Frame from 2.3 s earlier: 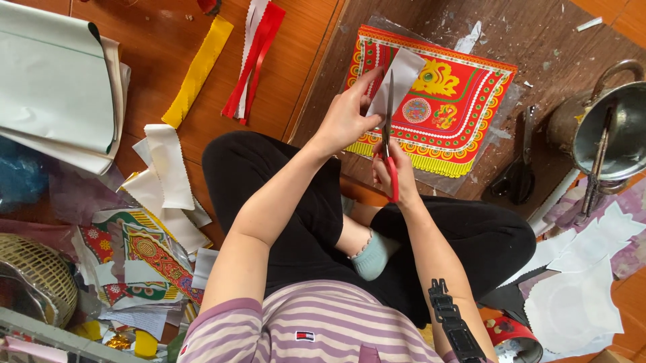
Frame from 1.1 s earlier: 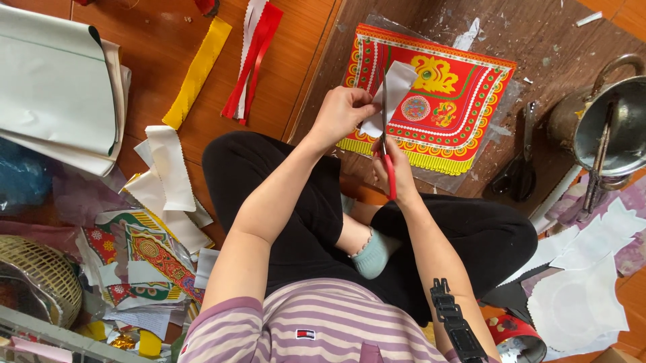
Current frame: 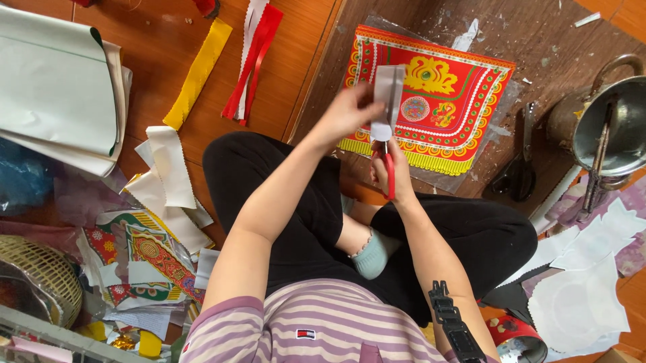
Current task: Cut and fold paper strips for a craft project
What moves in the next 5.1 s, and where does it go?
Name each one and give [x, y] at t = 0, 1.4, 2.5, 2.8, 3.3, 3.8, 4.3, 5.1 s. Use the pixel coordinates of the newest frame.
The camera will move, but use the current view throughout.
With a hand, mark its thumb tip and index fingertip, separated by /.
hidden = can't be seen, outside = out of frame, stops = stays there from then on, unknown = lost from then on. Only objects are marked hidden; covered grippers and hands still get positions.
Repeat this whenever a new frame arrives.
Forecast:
red-handled scissors: [388, 146] [379, 147] [384, 142] [385, 142] [391, 146] [398, 148] [402, 140] [413, 121]
white paper strip: [387, 101] [381, 111] [380, 117] [377, 121] [389, 131] [374, 126] [373, 122] [382, 127]
left hand: [389, 104]/[385, 103] [379, 95]/[375, 103] [381, 96]/[380, 101] [382, 104]/[379, 100] [394, 110]/[388, 109] [385, 117]/[385, 113] [386, 114]/[386, 112] [394, 108]/[394, 103]
right hand: [374, 160]/[370, 148] [359, 165]/[359, 144] [372, 159]/[367, 154] [369, 157]/[368, 149] [374, 155]/[371, 145] [388, 161]/[390, 149] [396, 158]/[394, 148] [384, 136]/[400, 119]

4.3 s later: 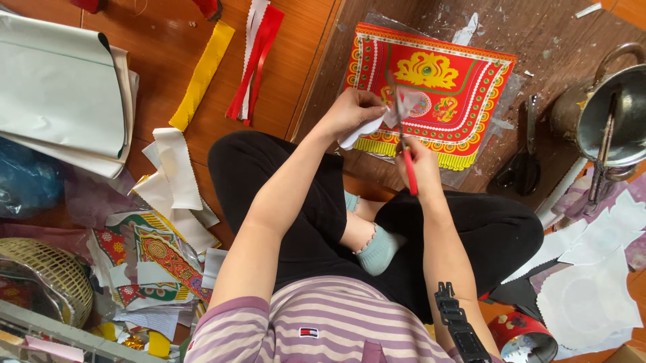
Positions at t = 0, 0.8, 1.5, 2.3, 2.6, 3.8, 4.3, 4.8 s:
red-handled scissors: [403, 139] [413, 120] [386, 138] stops
white paper strip: [373, 122] [383, 127] [372, 108] [377, 115] [375, 109] [381, 108] [383, 110] [386, 111]
left hand: [386, 113]/[386, 112] [394, 108]/[394, 103] [382, 100]/[379, 97] [389, 109]/[385, 107] [383, 106]/[380, 105] [386, 110]/[384, 109] [388, 112]/[385, 111] [390, 112]/[388, 112]
right hand: [398, 157]/[395, 148] [385, 136]/[400, 119] [375, 149]/[375, 139] [377, 158]/[375, 148] [372, 151]/[370, 138] [377, 154]/[376, 144] stops

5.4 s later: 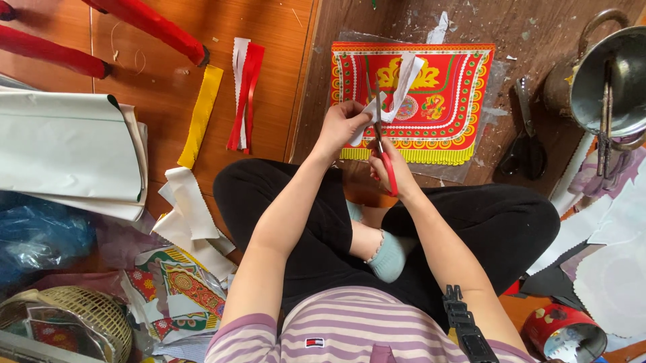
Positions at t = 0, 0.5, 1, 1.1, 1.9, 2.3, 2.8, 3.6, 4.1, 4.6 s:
right hand: [369, 156]/[366, 147] [371, 162]/[367, 153] [375, 163]/[371, 153] [374, 163]/[371, 153] [371, 161]/[368, 151] [374, 163]/[370, 154] [369, 160]/[367, 149] [376, 167]/[371, 158] [370, 158]/[369, 150] [373, 162]/[370, 153]

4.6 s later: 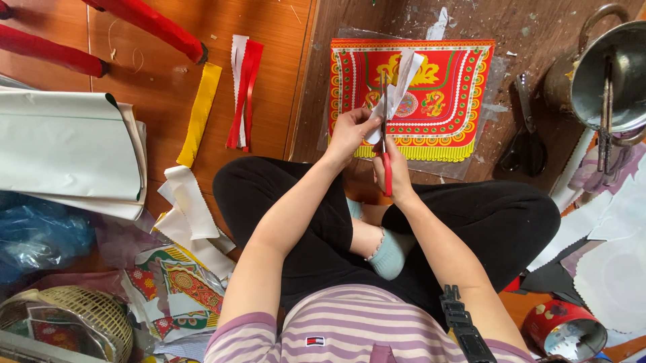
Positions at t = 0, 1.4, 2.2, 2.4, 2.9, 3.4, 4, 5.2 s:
white paper strip: [380, 111] [378, 94] [381, 95] [380, 93] [385, 101] [384, 95] [381, 94] [390, 95]
left hand: [382, 120]/[380, 119] [371, 111]/[368, 110] [375, 112]/[374, 112] [373, 110]/[371, 110] [377, 118]/[377, 115] stops

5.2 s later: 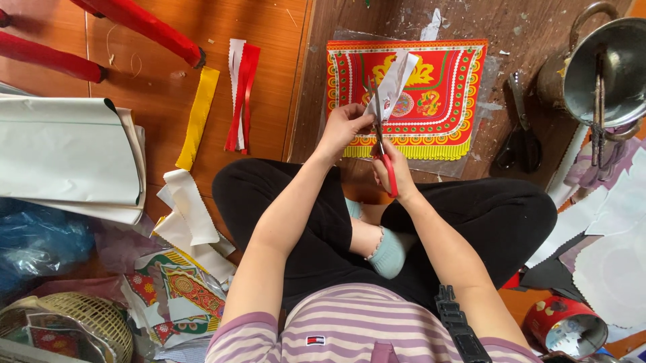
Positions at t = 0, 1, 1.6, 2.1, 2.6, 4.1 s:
white paper strip: [385, 96] [379, 91] [379, 88] [386, 92] [376, 86] [386, 91]

